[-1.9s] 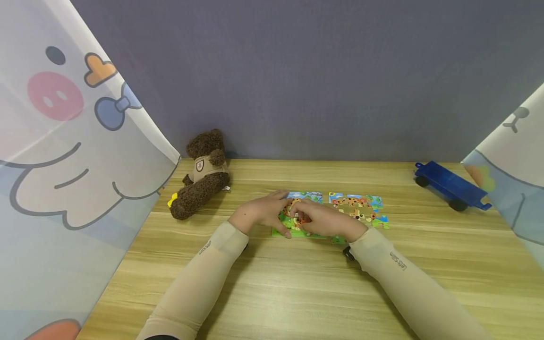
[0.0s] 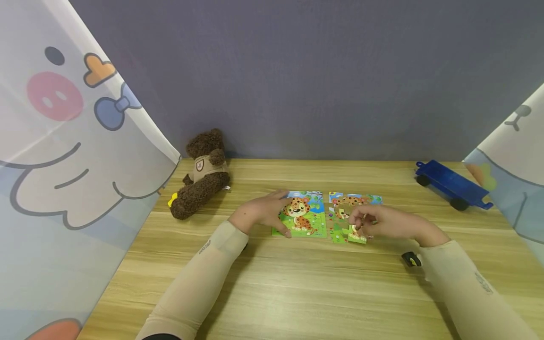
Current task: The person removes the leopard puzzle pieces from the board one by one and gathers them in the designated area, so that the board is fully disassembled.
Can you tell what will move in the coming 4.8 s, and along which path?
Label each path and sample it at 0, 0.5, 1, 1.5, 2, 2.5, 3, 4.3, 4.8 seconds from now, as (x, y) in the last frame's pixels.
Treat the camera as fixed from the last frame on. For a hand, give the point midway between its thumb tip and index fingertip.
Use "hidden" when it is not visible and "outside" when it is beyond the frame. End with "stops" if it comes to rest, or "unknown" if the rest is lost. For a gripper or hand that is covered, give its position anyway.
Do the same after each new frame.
right hand: (361, 234) (358, 236) (360, 237) (359, 231) (350, 216) (326, 207) (313, 214) (312, 230) (314, 229)

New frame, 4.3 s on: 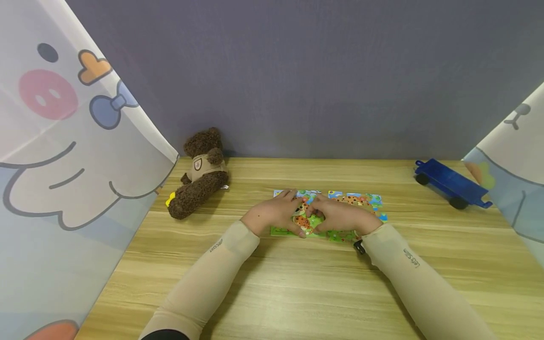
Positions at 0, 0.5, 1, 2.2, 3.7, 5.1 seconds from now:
green corner puzzle piece: (315, 223) (315, 221) (315, 222) (333, 218) (385, 237) (384, 238)
right hand: (312, 230) (313, 228) (313, 224) (332, 210) (386, 232) (374, 212)

